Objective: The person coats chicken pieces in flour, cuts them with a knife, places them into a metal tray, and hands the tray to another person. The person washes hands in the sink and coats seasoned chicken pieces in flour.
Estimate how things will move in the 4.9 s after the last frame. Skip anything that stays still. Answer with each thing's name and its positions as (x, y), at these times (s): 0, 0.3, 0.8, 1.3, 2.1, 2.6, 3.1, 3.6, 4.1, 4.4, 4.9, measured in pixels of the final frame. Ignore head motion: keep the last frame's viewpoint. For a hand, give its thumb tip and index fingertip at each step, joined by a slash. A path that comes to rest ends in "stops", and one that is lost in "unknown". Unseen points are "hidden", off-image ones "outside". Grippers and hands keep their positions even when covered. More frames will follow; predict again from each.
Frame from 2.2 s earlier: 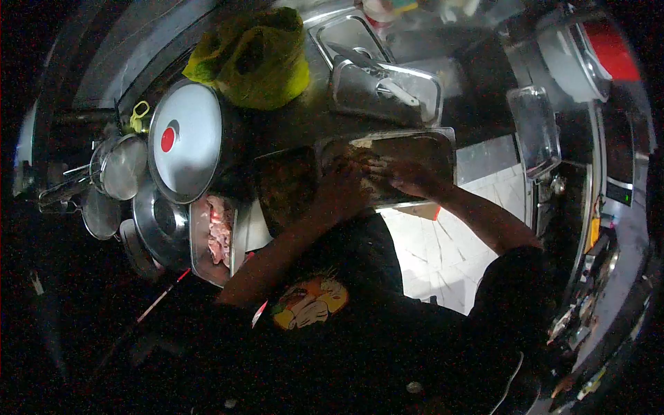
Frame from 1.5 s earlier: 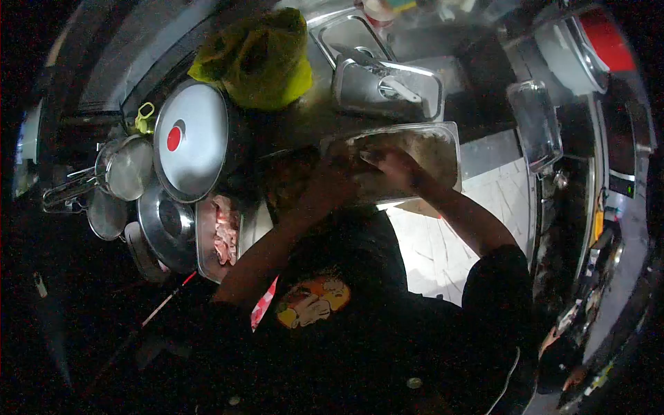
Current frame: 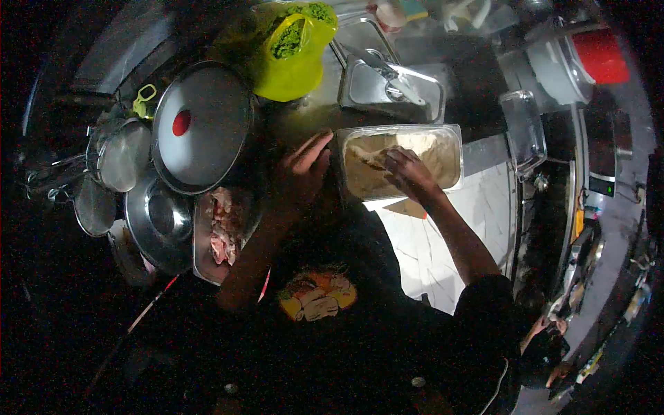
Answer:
flour-coated chicken piece: (368, 158) (382, 162) (381, 166) (380, 165) (371, 159) (378, 163) (381, 170) (379, 186) (382, 171) (389, 177) (390, 170)
left hand: (329, 154)/(332, 136) (369, 184)/(370, 167) (378, 188)/(374, 168) (381, 183)/(371, 165) (356, 178)/(358, 172) (368, 166)/(368, 156) (369, 166)/(369, 157) (379, 194)/(368, 183) (367, 180)/(361, 177) (373, 183)/(372, 170) (380, 188)/(389, 172)
right hand: (387, 173)/(380, 156) (394, 166)/(389, 153) (388, 173)/(377, 166) (384, 173)/(377, 166) (377, 162)/(371, 154) (375, 173)/(375, 158) (382, 177)/(378, 164) (383, 185)/(375, 178) (387, 175)/(381, 169) (398, 180)/(392, 173) (395, 166)/(392, 160)

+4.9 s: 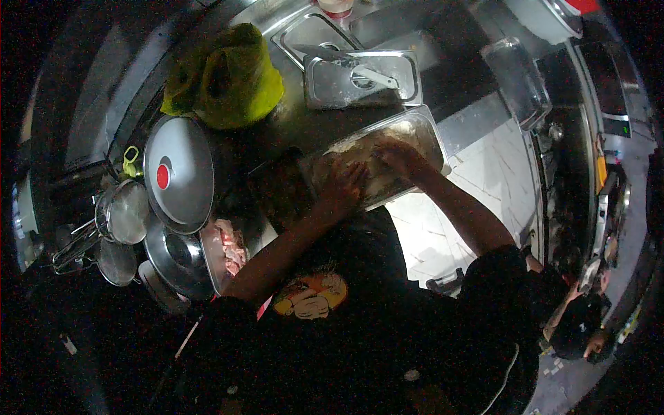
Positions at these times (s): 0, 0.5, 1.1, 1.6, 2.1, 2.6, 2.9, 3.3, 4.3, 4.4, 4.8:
flour-coated chicken piece: (375, 162) (377, 163) (381, 156) (379, 158) (381, 163) (380, 160) (377, 170) (364, 171) (412, 152) (411, 153) (397, 151)
left hand: (361, 187)/(367, 169) (357, 171)/(354, 156) (361, 189)/(360, 172) (365, 189)/(371, 172) (337, 191)/(339, 174) (289, 205)/(285, 186) (278, 212)/(276, 193) (314, 201)/(309, 167) (405, 164)/(416, 143) (399, 162)/(415, 144) (400, 220)/(437, 140)
right hand: (379, 157)/(375, 152) (380, 166)/(374, 156) (394, 142)/(383, 146) (379, 157)/(376, 150) (379, 163)/(375, 155) (381, 168)/(377, 160) (379, 170)/(377, 162) (376, 181)/(371, 165) (394, 176)/(405, 144) (393, 175)/(406, 144) (386, 175)/(391, 156)

